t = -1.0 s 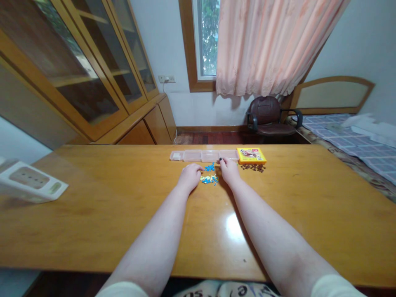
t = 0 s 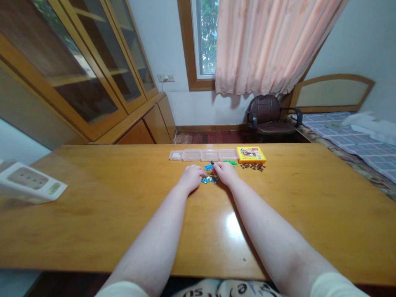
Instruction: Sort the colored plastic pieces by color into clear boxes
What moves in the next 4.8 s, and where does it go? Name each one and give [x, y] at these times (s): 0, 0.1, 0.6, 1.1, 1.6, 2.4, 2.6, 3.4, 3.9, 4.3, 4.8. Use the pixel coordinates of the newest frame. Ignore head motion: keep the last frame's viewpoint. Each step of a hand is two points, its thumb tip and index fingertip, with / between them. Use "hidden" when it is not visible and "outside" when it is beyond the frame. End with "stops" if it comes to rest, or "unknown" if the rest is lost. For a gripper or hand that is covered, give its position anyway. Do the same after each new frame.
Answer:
left hand: [200, 175]/[208, 177] [199, 174]/[205, 176] [197, 174]/[202, 177] [197, 175]/[202, 179] [198, 175]/[203, 179] [198, 176]/[202, 181] [197, 175]/[201, 180] [195, 172]/[200, 174] stops
right hand: [213, 163]/[214, 174] [214, 162]/[215, 173] [211, 169]/[210, 177] [210, 168]/[210, 177] [210, 171]/[208, 178] [208, 174]/[208, 182] [208, 174]/[208, 182] [204, 176]/[203, 181] [205, 175]/[201, 181] [207, 173]/[204, 180] [211, 170]/[207, 180]

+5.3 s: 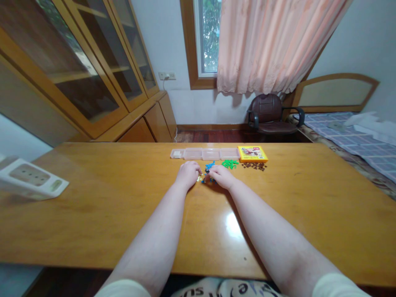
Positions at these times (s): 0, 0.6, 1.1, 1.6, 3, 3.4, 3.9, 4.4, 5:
left hand: [196, 171]/[201, 174] [197, 171]/[203, 173] [205, 179]/[212, 184] [201, 175]/[209, 176] [205, 176]/[211, 179] [206, 177]/[213, 177] [206, 179]/[215, 178] [204, 176]/[213, 173] [208, 180]/[213, 184]
right hand: [210, 173]/[206, 182] [211, 167]/[208, 174] [213, 163]/[213, 175] stops

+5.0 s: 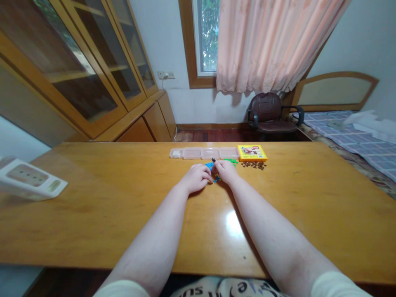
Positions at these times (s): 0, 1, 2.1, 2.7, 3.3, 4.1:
left hand: [208, 179]/[213, 184] [209, 187]/[215, 188] [209, 180]/[215, 179] [208, 180]/[213, 182] [213, 190]/[218, 179] [210, 184]/[214, 175]
right hand: [214, 161]/[213, 173] [230, 155]/[226, 166] [224, 179]/[214, 180] [226, 176]/[219, 178] stops

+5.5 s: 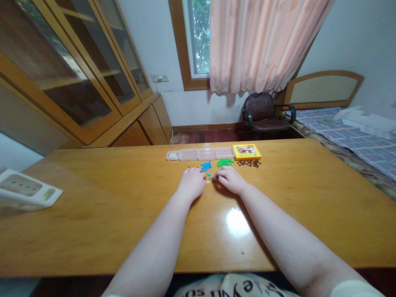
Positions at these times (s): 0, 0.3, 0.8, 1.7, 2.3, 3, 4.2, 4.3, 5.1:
small pale yellow plastic pieces: hidden hidden [204, 182] [204, 182] [204, 182] [204, 182] [207, 182] [206, 181] [194, 175]
left hand: [203, 178]/[205, 181] [209, 188]/[216, 183] [197, 174]/[200, 171] [200, 176]/[205, 171] [199, 174]/[204, 167] [199, 173]/[203, 165] [233, 202]/[226, 181] [231, 198]/[222, 179] [199, 181]/[197, 168]
right hand: [218, 177]/[214, 182] [222, 168]/[219, 175] [217, 175]/[214, 177] [209, 182]/[206, 174] [212, 175]/[211, 169] [214, 171]/[209, 173] [229, 158]/[222, 162] [230, 158]/[222, 162] [211, 170]/[214, 181]

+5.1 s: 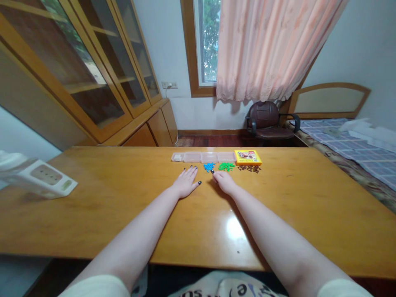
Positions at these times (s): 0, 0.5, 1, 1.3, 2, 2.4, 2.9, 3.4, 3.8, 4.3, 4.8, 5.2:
small pale yellow plastic pieces: [196, 176] [189, 172] stops
left hand: [200, 183]/[199, 171] [188, 172]/[191, 164] [184, 180]/[184, 175] [181, 173]/[182, 172] [187, 180]/[188, 181] [185, 182]/[186, 181] [185, 180]/[188, 177] [184, 180]/[187, 177] [182, 179]/[189, 176] [178, 179]/[184, 176] [184, 177]/[190, 172] [184, 177]/[190, 175]
right hand: [212, 172]/[214, 183] [201, 172]/[202, 177] [198, 179]/[201, 182] [200, 178]/[198, 179] [196, 179]/[193, 179] [196, 181]/[193, 180] [198, 182]/[192, 181] [197, 179]/[193, 177] [195, 179]/[191, 174] [196, 179]/[193, 176] [197, 176]/[196, 177] [198, 175]/[197, 171]

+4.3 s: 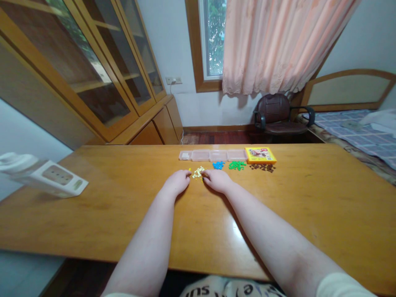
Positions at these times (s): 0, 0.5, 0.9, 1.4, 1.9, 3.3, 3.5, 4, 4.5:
left hand: [187, 178]/[192, 175] [192, 177]/[198, 171] [192, 176]/[198, 174] [191, 176]/[194, 174] [190, 177]/[195, 173] [193, 181]/[198, 178] [196, 190]/[197, 181] [204, 192]/[201, 179] [204, 191]/[201, 178]
right hand: [205, 179]/[202, 175] [206, 175]/[205, 176] [208, 174]/[205, 170] [206, 175]/[205, 172] [207, 175]/[204, 171] [204, 180]/[205, 179] [203, 182]/[205, 184] [207, 174]/[203, 173] [206, 174]/[203, 173]

